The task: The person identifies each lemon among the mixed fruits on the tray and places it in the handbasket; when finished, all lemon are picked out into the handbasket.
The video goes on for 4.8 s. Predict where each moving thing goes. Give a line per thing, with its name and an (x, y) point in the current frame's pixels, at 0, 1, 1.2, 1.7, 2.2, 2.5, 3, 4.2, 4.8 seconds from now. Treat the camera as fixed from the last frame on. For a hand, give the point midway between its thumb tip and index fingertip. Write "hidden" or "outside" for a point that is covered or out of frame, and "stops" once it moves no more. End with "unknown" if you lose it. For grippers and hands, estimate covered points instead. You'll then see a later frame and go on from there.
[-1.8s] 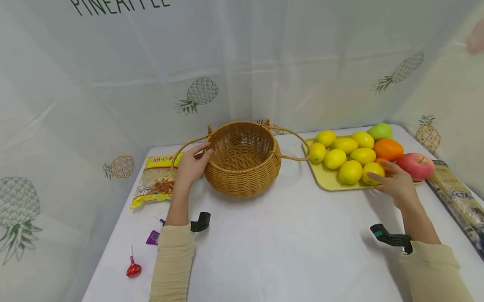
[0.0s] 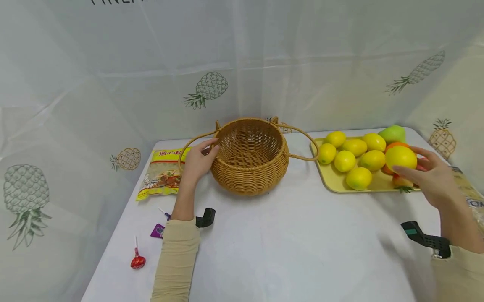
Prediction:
yellow lemon: (401, 159) (250, 133) (243, 138) (228, 163) stops
yellow lemon: (358, 179) (358, 179) (358, 179) (358, 179) (358, 179) (358, 179) (358, 179) (362, 150) (311, 123)
right hand: (409, 153) (252, 131) (243, 136) (246, 137) (307, 116) (363, 128) (375, 164) (367, 144) (312, 117)

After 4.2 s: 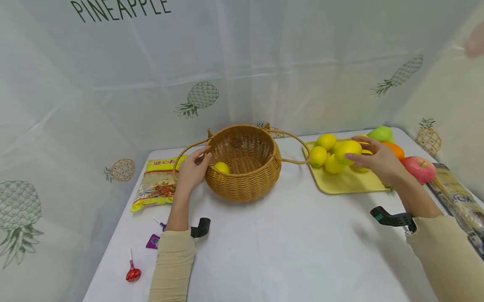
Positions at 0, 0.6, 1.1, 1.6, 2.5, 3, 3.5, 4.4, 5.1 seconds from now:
yellow lemon: (348, 152) (296, 129) (248, 146) hidden hidden hidden hidden hidden hidden
yellow lemon: (361, 163) (361, 163) (361, 163) (361, 163) (361, 163) (361, 163) (360, 160) (360, 131) (291, 129)
right hand: (355, 146) (300, 122) (251, 140) (253, 141) (365, 124) (370, 142) (361, 156) (365, 126) (294, 125)

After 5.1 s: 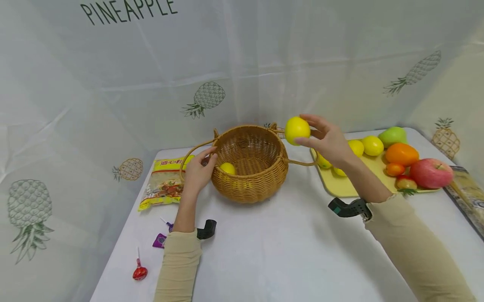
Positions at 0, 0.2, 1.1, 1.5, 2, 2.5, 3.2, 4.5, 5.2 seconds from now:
yellow lemon: (297, 131) (273, 139) (256, 159) stops
yellow lemon: (340, 170) (340, 170) (340, 170) (340, 170) (340, 170) (345, 166) (349, 159) (262, 138) (252, 171)
right hand: (301, 126) (276, 136) (278, 132) (327, 130) (368, 145) (352, 157) (356, 152) (265, 134) (300, 124)

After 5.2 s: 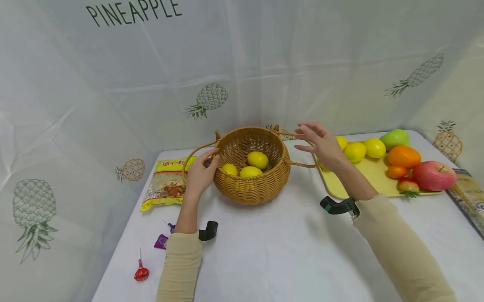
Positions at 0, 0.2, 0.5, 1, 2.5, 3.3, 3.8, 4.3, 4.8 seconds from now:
yellow lemon: (324, 165) (324, 165) (324, 165) (329, 159) (336, 129) (259, 141) (247, 170) stops
right hand: (303, 126) (321, 129) (343, 140) (334, 151) (342, 124) (261, 138) (274, 134) (330, 130) (385, 131)

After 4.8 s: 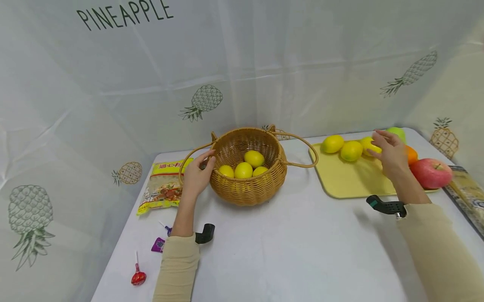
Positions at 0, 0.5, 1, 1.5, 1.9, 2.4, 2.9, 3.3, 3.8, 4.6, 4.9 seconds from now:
yellow lemon: (369, 147) (369, 147) (369, 147) (369, 147) (369, 147) (369, 147) (370, 151) (370, 154) (370, 154) (340, 133) (298, 137)
right hand: (380, 130) (389, 123) (384, 123) (379, 125) (374, 128) (370, 127) (367, 139) (370, 152) (372, 151) (347, 128) (303, 132)

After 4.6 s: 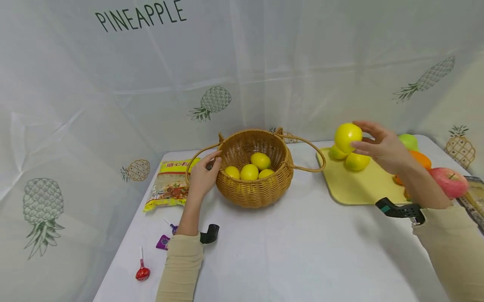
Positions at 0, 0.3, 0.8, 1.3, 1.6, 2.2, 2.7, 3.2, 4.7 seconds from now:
yellow lemon: (349, 138) (305, 140) (271, 150) (272, 168) stops
yellow lemon: (357, 160) (357, 160) (357, 160) (357, 160) (357, 160) (357, 160) (357, 160) (357, 159) (275, 148)
right hand: (356, 133) (310, 135) (274, 145) (295, 137) (339, 130) (384, 141) (368, 149) (365, 152) (278, 143)

